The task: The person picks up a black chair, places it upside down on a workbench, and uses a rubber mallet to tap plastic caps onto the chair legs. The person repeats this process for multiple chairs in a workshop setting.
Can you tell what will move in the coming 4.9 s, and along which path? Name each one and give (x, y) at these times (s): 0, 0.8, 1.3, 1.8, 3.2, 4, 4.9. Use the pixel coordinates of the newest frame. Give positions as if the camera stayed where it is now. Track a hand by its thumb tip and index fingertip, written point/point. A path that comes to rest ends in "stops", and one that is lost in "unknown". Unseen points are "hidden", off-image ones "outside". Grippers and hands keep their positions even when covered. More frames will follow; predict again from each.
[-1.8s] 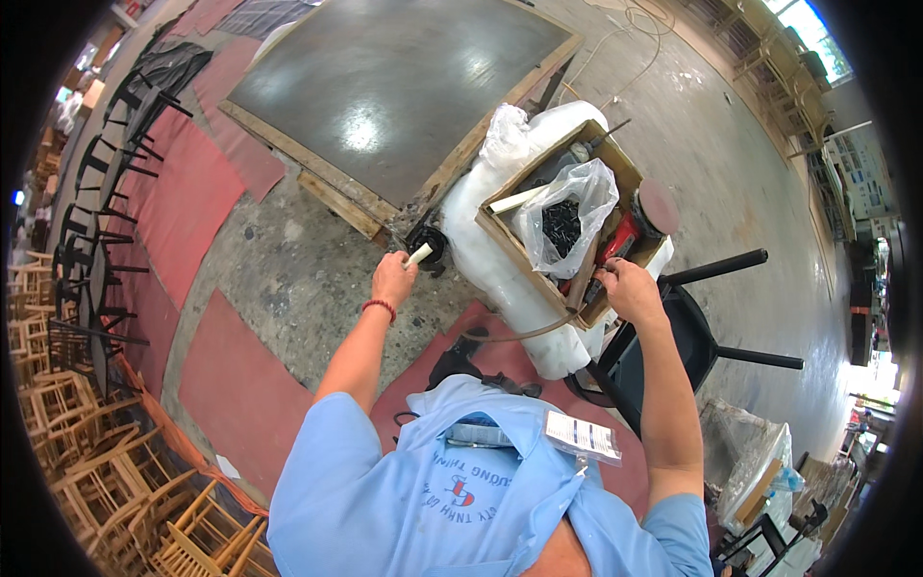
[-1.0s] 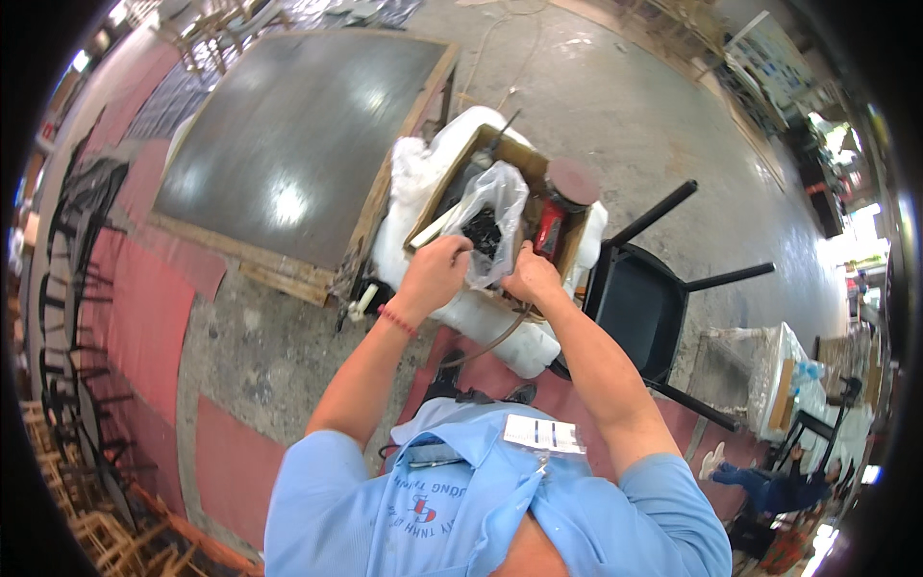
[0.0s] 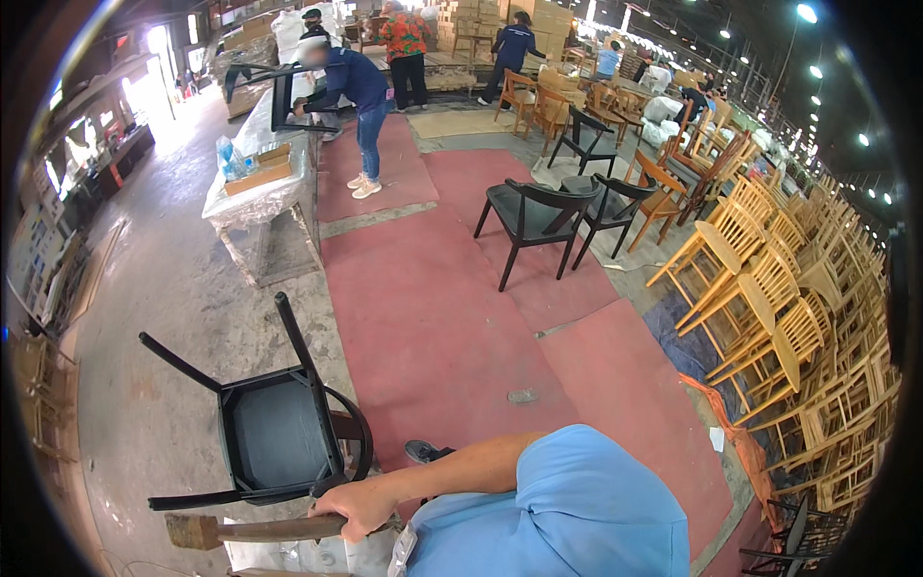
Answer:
wooden mallet: (245, 531) (235, 443) (297, 317) (346, 248) (344, 243) (317, 274) (352, 264)
left hand: (271, 540)/(273, 544) (259, 533)/(260, 541) (375, 359)/(356, 347) (379, 317)/(374, 309) (274, 304)/(278, 297) (280, 305)/(280, 301) (303, 330)/(306, 327)
right hand: (351, 537)/(316, 529) (333, 482)/(311, 467) (369, 347)/(353, 332) (380, 292)/(374, 289) (388, 283)/(382, 278) (359, 274)/(346, 258) (395, 268)/(384, 262)

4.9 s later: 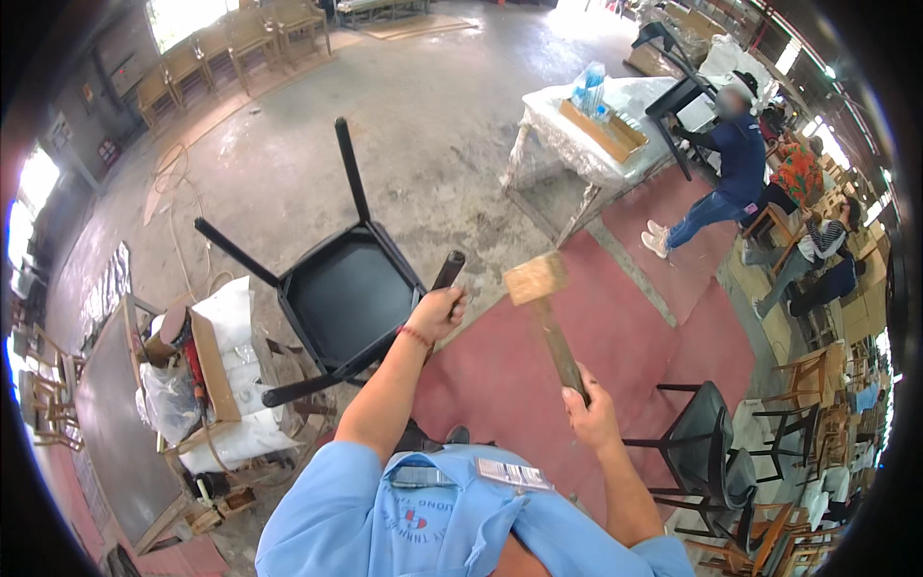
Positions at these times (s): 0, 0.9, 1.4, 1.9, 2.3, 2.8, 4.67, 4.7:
wooden mallet: (551, 326) (416, 133) (364, 178) (385, 140) (405, 121) (389, 120) (495, 142) (496, 135)
small black plastic leg cap: hidden hidden hidden hidden (325, 111) (341, 116) (341, 124) (341, 124)
left hand: (458, 293)/(464, 295) (443, 191)/(447, 200) (433, 194)/(434, 199) (361, 164)/(369, 169) (328, 122)/(336, 122) (344, 123)/(350, 125) (396, 191)/(398, 187) (407, 189)/(410, 185)
right hand: (565, 385)/(570, 363) (448, 201)/(452, 188) (439, 197)/(435, 175) (427, 183)/(435, 167) (418, 168)/(427, 167) (405, 152)/(415, 155) (498, 194)/(504, 200) (493, 190)/(500, 194)

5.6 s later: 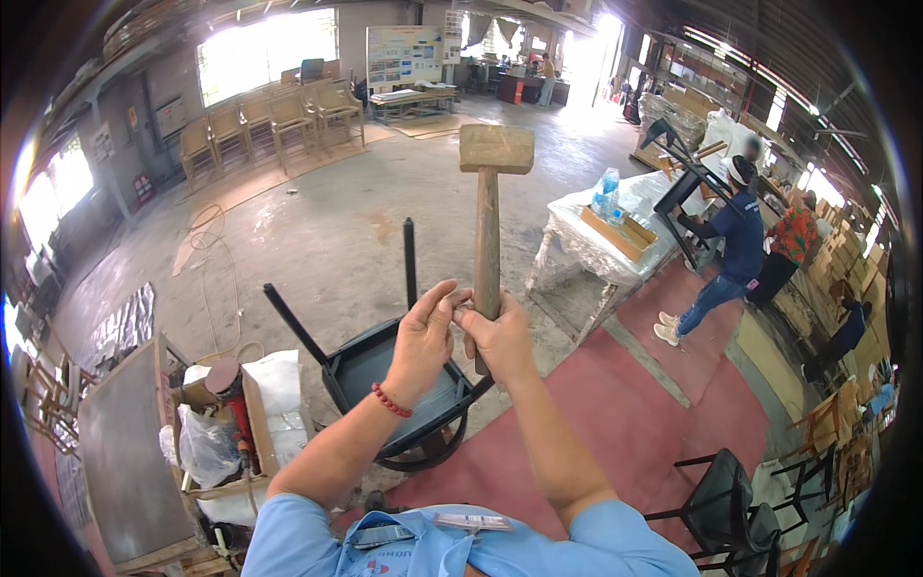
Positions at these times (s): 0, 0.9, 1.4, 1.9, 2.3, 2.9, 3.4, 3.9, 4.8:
wooden mallet: (487, 224) (293, 280) (294, 294) (283, 286) (280, 282) (366, 349) (453, 421) (428, 480) (394, 486)
left hand: (444, 302)/(454, 287) (268, 284)/(276, 284) (276, 285)/(284, 282) (279, 285)/(287, 283) (279, 286)/(287, 283) (278, 308)/(289, 306) (288, 383)/(293, 380) (391, 522)/(402, 505) (424, 536)/(425, 547)
right hand: (460, 311)/(468, 306) (291, 325)/(304, 330) (300, 333)/(312, 338) (300, 307)/(315, 291) (296, 302)/(312, 287) (385, 379)/(391, 373) (454, 471)/(461, 455) (419, 547)/(427, 540) (431, 549)/(440, 530)

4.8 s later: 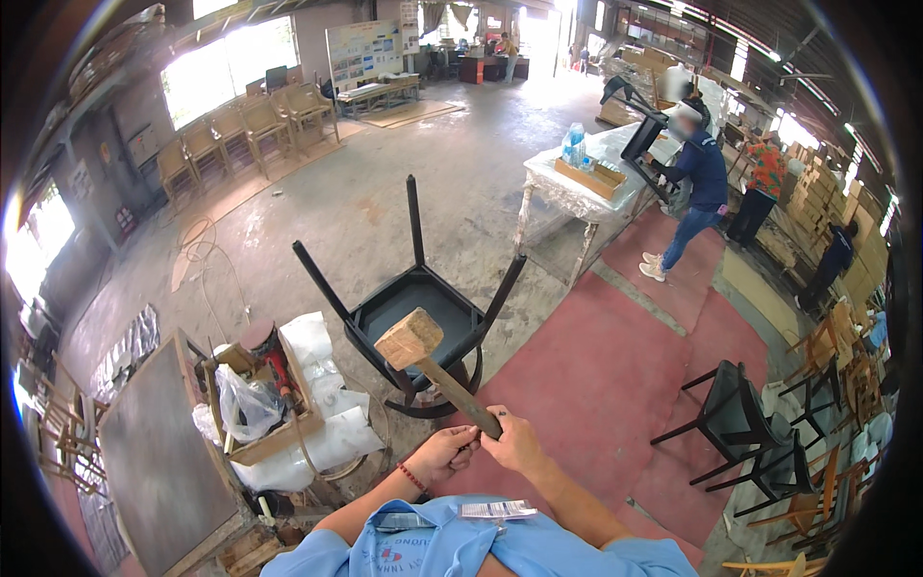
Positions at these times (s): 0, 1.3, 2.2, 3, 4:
wooden mallet: (440, 376) (465, 381) (442, 382) (505, 408) (274, 395)
left hand: (472, 427)/(475, 439) (392, 358)/(401, 354) (401, 362)/(408, 355) (421, 376)/(420, 376) (218, 371)/(217, 371)
right hand: (482, 434)/(486, 413) (480, 443)/(482, 428) (479, 423)/(481, 393) (535, 428)/(533, 413) (311, 427)/(305, 410)

